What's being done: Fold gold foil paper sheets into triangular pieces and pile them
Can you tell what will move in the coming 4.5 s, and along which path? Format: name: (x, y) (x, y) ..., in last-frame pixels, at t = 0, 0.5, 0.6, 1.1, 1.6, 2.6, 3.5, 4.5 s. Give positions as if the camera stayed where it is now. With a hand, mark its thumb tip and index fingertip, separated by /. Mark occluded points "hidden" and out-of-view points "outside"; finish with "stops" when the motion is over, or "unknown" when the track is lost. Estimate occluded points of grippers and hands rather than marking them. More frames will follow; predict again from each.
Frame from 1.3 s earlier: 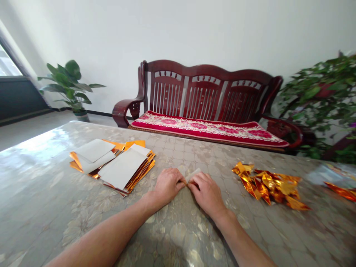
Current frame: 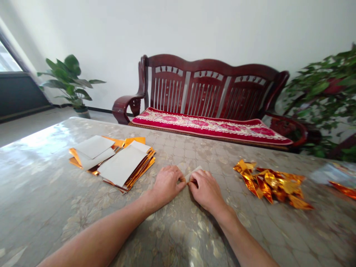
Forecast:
gold foil paper sheet with white backing: (187, 179) (188, 178) (188, 178) (190, 178) (190, 179) (189, 178) (194, 180) (197, 182)
left hand: (184, 181)/(183, 183) (184, 180)/(183, 182) (184, 180)/(183, 182) (183, 179)/(182, 181) (183, 179)/(182, 181) (176, 179)/(184, 180) (189, 192)/(194, 192) (194, 194)/(201, 186)
right hand: (193, 182)/(192, 184) (193, 181)/(192, 184) (192, 181)/(192, 184) (197, 178)/(198, 183) (199, 178)/(199, 183) (196, 179)/(197, 179) (199, 178)/(198, 181) (201, 177)/(201, 177)

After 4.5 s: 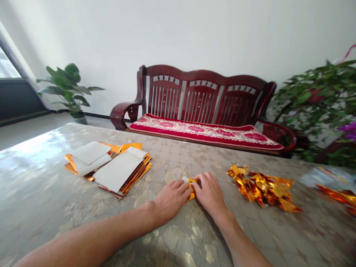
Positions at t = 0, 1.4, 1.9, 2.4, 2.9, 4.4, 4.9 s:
gold foil paper sheet with white backing: (192, 186) (190, 194) (189, 194) (190, 196) (189, 197) (191, 195) (192, 195)
right hand: (195, 181)/(196, 182) (193, 183)/(191, 185) (194, 185)/(190, 186) (191, 186)/(190, 189) (192, 186)/(191, 190) (198, 192)/(191, 194) (197, 186)/(189, 188)

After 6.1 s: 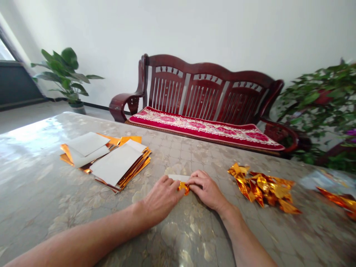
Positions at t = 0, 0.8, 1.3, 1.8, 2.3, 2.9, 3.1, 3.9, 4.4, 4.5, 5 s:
left hand: (179, 196)/(183, 193) (179, 197)/(183, 196) (186, 204)/(185, 194) (186, 205)/(184, 195) (187, 204)/(189, 189) (185, 201)/(187, 196) (179, 187)/(181, 191) (176, 182)/(172, 176) (175, 180)/(174, 180) (175, 180)/(175, 181) (174, 189)/(175, 188)
right hand: (190, 184)/(186, 185) (190, 182)/(189, 184) (189, 181)/(191, 180) (198, 182)/(192, 182) (199, 183)/(190, 184) (191, 181)/(194, 185) (191, 182)/(192, 180) (192, 182)/(186, 179) (190, 181)/(188, 182) (190, 181)/(187, 182) (191, 183)/(184, 184)

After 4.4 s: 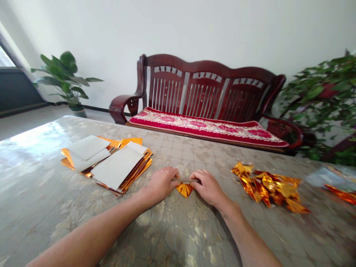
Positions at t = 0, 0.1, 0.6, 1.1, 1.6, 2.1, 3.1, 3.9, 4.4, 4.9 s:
gold foil paper sheet with white backing: (185, 188) (184, 188) (185, 189) (184, 190) (185, 192) (183, 183) (173, 188) (181, 183) (185, 179) (182, 185)
left hand: (177, 181)/(177, 181) (177, 181)/(177, 182) (177, 191)/(178, 190) (178, 186)/(175, 184) (180, 187)/(176, 187) (187, 183)/(184, 186) (183, 189)/(183, 187) (177, 163)/(181, 166) (189, 186)/(190, 176) (186, 183)/(186, 183)
right hand: (193, 182)/(190, 183) (193, 182)/(190, 183) (194, 185)/(187, 186) (191, 185)/(192, 188) (193, 187)/(191, 186) (187, 187)/(187, 192) (187, 183)/(188, 179) (193, 179)/(195, 178) (189, 178)/(190, 176) (190, 178)/(189, 174)

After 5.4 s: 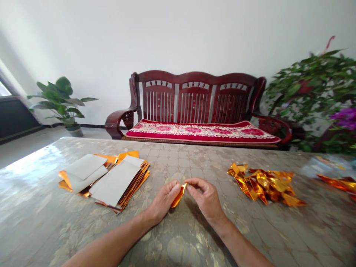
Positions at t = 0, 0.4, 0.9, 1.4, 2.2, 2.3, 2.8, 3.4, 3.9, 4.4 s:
left hand: (183, 184)/(178, 197) (182, 188)/(184, 191) (182, 191)/(182, 193) (181, 191)/(182, 195) (182, 192)/(171, 197) (182, 193)/(174, 193) (184, 191)/(183, 191) (187, 190)/(184, 197) (185, 190)/(183, 198) (182, 192)/(182, 196)
right hand: (188, 185)/(184, 183) (189, 185)/(186, 186) (188, 187)/(186, 190) (187, 188)/(186, 193) (191, 183)/(191, 190) (191, 183)/(192, 189) (189, 184)/(190, 189) (190, 180)/(186, 185) (184, 187)/(183, 188) (184, 188)/(185, 189)

